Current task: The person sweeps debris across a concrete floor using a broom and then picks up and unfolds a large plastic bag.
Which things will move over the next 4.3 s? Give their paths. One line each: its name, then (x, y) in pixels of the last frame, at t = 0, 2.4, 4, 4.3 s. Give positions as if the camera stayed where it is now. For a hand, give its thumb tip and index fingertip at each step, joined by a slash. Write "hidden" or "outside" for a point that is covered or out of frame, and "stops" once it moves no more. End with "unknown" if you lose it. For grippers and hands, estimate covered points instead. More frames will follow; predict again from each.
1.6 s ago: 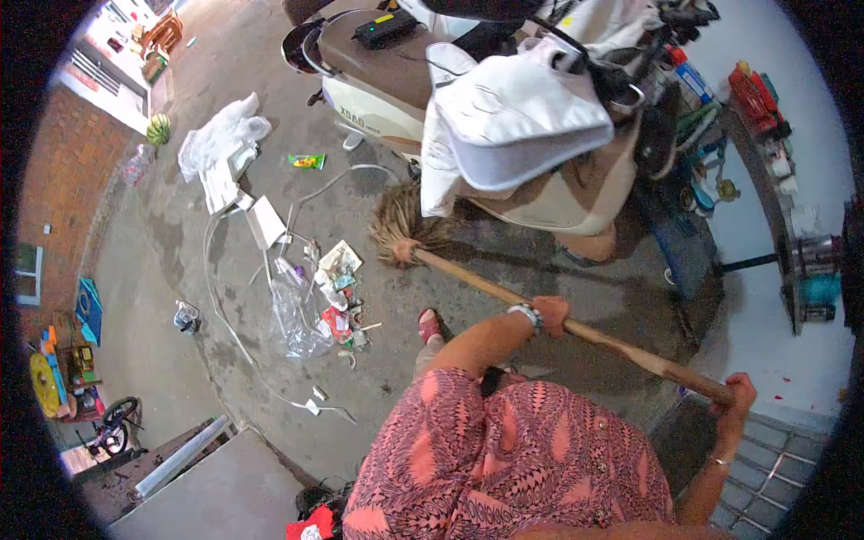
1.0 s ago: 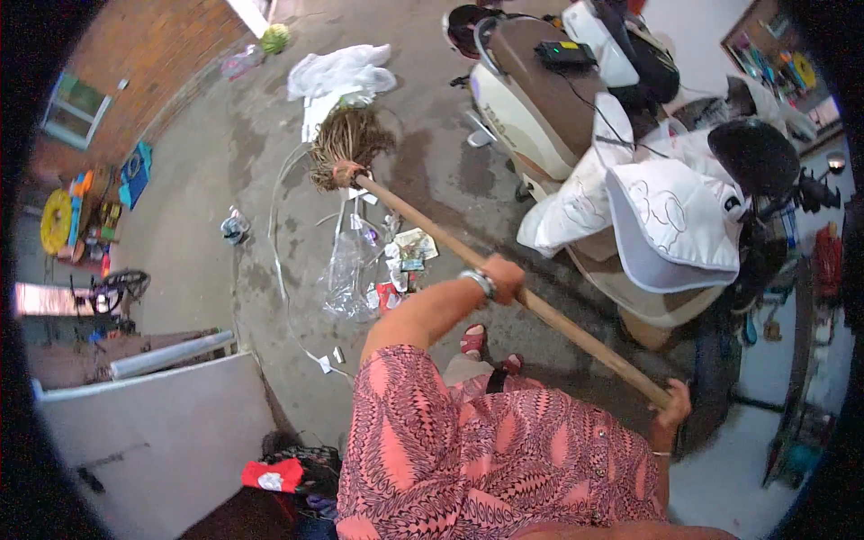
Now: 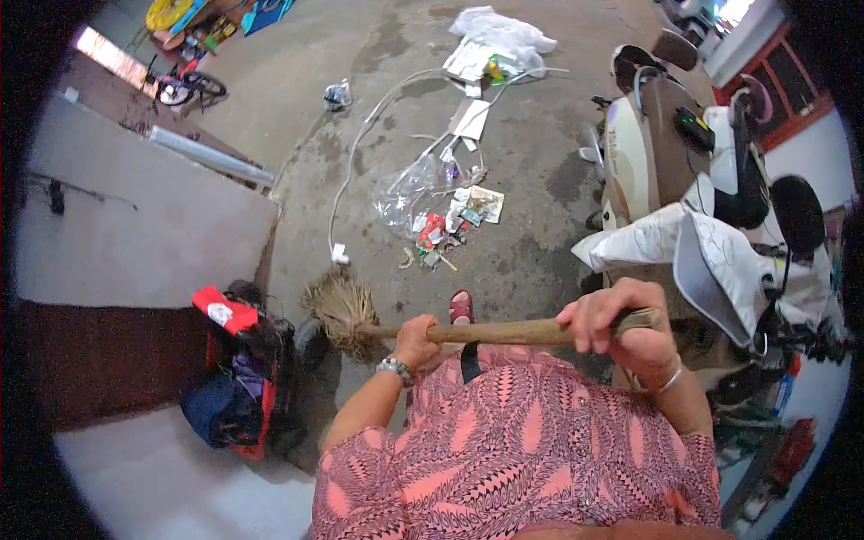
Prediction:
straw broom with wooden handle: (452, 333) (615, 217) (456, 20) (451, 8)
left hand: (441, 335)/(437, 328) (631, 295)/(638, 294) (471, 82)/(473, 70) (498, 44)/(500, 36)

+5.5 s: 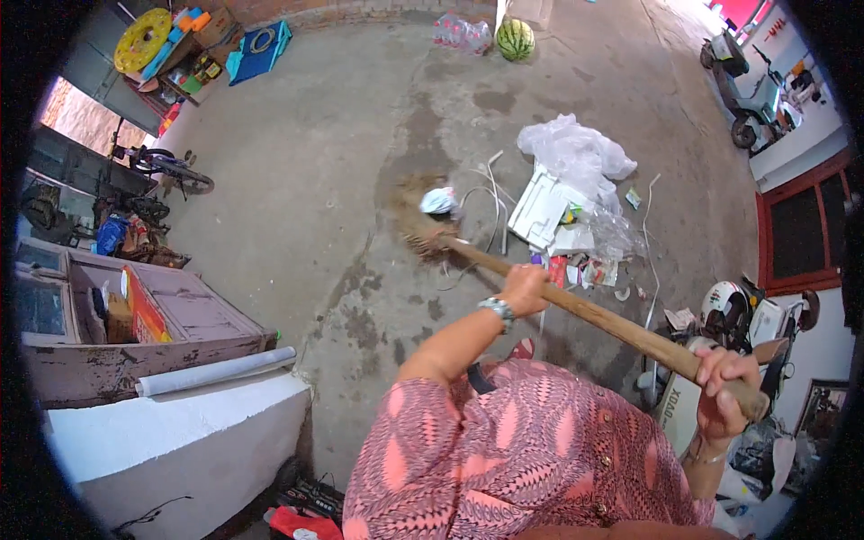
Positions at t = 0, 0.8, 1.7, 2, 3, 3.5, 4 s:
straw broom with wooden handle: (499, 267) (575, 321) (499, 306) (372, 334) (234, 191) (167, 201) (151, 168)
crumpled blue and white bag: (437, 202) (608, 152) (608, 152) hidden hidden hidden hidden
long white plastic strap: (494, 196) (530, 183) (530, 183) hidden hidden hidden hidden
left hand: (541, 299)/(545, 285) (560, 334)/(559, 321) (567, 300)/(574, 282) (396, 334)/(390, 320) (297, 198)/(289, 190) (221, 210)/(218, 208) (191, 168)/(186, 165)
right hand: (725, 397)/(729, 370) (767, 326)/(765, 306) (811, 260)/(808, 227) (455, 192)/(429, 186) (205, 18)/(218, 11) (111, 113)/(117, 111) (114, 89)/(112, 90)

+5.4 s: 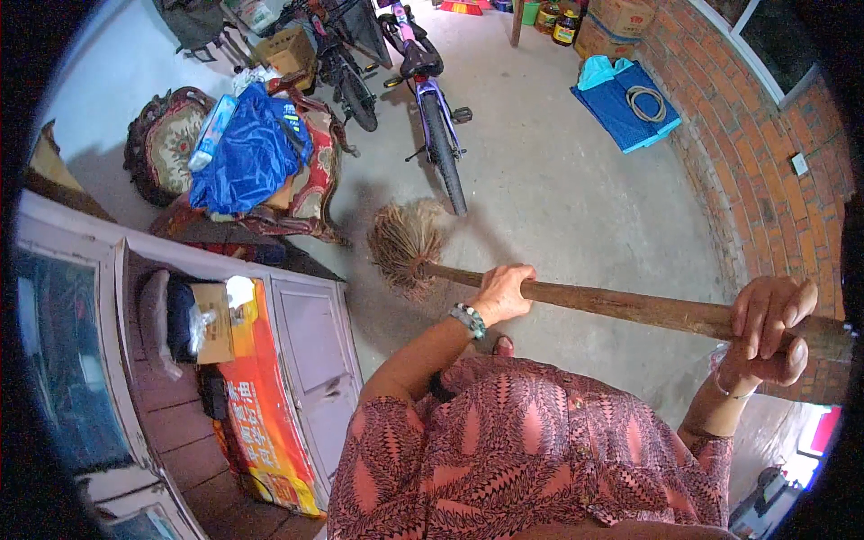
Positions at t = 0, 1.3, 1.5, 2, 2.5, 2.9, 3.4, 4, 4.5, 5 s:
straw broom with wooden handle: (540, 292) (367, 172) (344, 161) (405, 198) (400, 211) (472, 250) (583, 312) (599, 183) (659, 167) (634, 73)
small orange ball: hidden hidden hidden (302, 159) (391, 146) (489, 142) (699, 262) stops
left hand: (524, 294)/(528, 277) (427, 219)/(426, 210) (384, 191)/(381, 185) (454, 242)/(453, 233) (453, 266)/(453, 257) (484, 300)/(485, 292) (586, 377)/(589, 375) (560, 214)/(564, 206) (635, 219)/(641, 220) (613, 119)/(616, 116)
right hand: (796, 349)/(792, 314) outside (355, 74)/(374, 71) (499, 56)/(484, 61) unknown

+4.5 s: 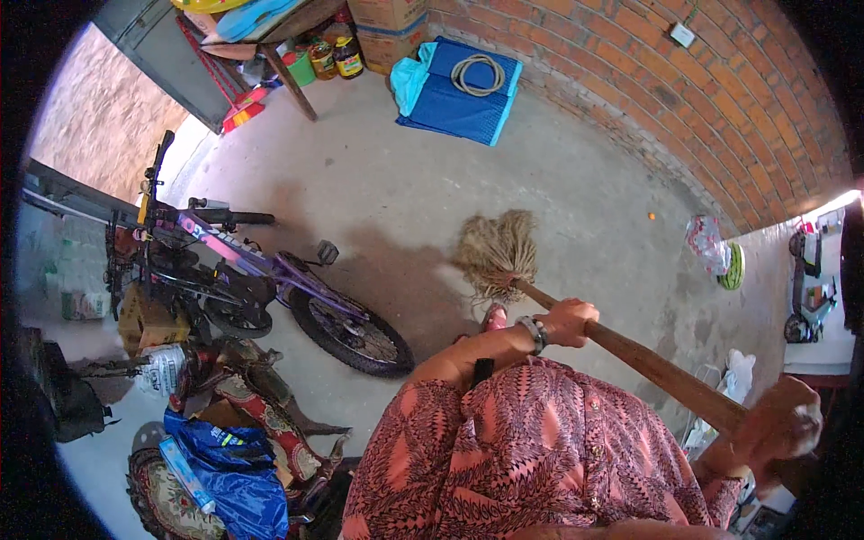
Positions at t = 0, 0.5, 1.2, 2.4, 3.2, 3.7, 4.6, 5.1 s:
straw broom with wooden handle: (597, 333) (495, 190) (340, 102) (256, 95) (456, 112) (474, 122) (422, 47) (551, 98)
left hand: (582, 333)/(588, 328) (489, 225)/(486, 208) (381, 150)/(381, 143) (267, 135)/(266, 132) (484, 187)/(493, 182) (502, 176)/(506, 174) (412, 102)/(417, 104) (540, 183)/(544, 183)
right hand: (742, 485)/(759, 464) (765, 203)/(745, 190) outside (269, 40)/(268, 36) (675, 59)/(658, 16) (828, 264)/(823, 212) outside outside

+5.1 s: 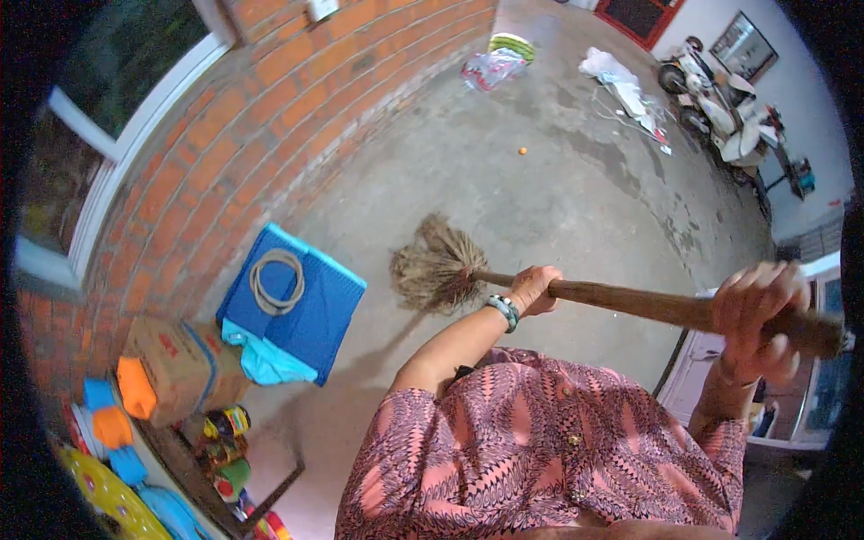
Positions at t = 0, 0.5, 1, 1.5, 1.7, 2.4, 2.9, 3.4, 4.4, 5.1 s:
straw broom with wooden handle: (567, 289) (572, 218) (545, 138) (644, 121) (648, 125) (649, 95) (660, 74) (678, 101) (665, 98) (659, 105)
small orange ball: (522, 150) (522, 150) (522, 150) (522, 150) (522, 150) (522, 150) (570, 112) (603, 86) hidden hidden
left hand: (555, 291)/(555, 287) (534, 247)/(533, 240) (512, 201)/(513, 199) (621, 173)/(626, 166) (626, 163)/(631, 150) (621, 135)/(621, 134) (647, 107)/(646, 103) (665, 127)/(666, 124) (665, 133)/(665, 136) (639, 114)/(638, 118)
right hand: (778, 352)/(772, 301) (755, 246)/(744, 236) (671, 67)/(657, 64) (711, 78)/(707, 86) (689, 114)/(690, 106) (722, 76)/(715, 74) (691, 49)/(689, 46) (741, 104)/(740, 110) (758, 122)/(756, 123) (722, 141)/(718, 143)

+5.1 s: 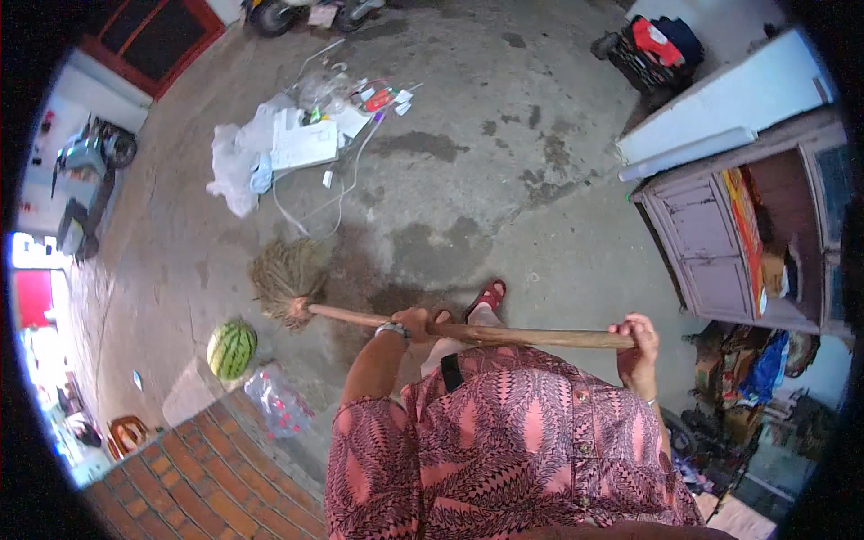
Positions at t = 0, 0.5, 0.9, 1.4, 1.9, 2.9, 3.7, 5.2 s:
straw broom with wooden handle: (443, 329) (569, 286) (675, 283) (577, 196) (380, 187) (502, 102) (396, 9) (434, 49)
white rectangular packaging: (304, 142) (304, 142) (304, 142) (304, 142) (304, 142) (304, 142) outside (162, 115)
clear plastic bag: (324, 89) (324, 89) (324, 89) (324, 89) (324, 89) (324, 89) outside (258, 57)
green and yellow wrapper: (313, 115) (313, 115) (313, 115) (313, 115) (313, 115) hidden (288, 25) hidden
left hand: (432, 338)/(431, 327) (553, 297)/(551, 285) (654, 298)/(653, 291) (548, 236)/(546, 223) (353, 231)/(352, 229) (582, 123)/(580, 119) (409, 43)/(406, 39) (487, 32)/(481, 34)
right hand: (646, 322)/(635, 315) (748, 310)/(744, 306) unknown

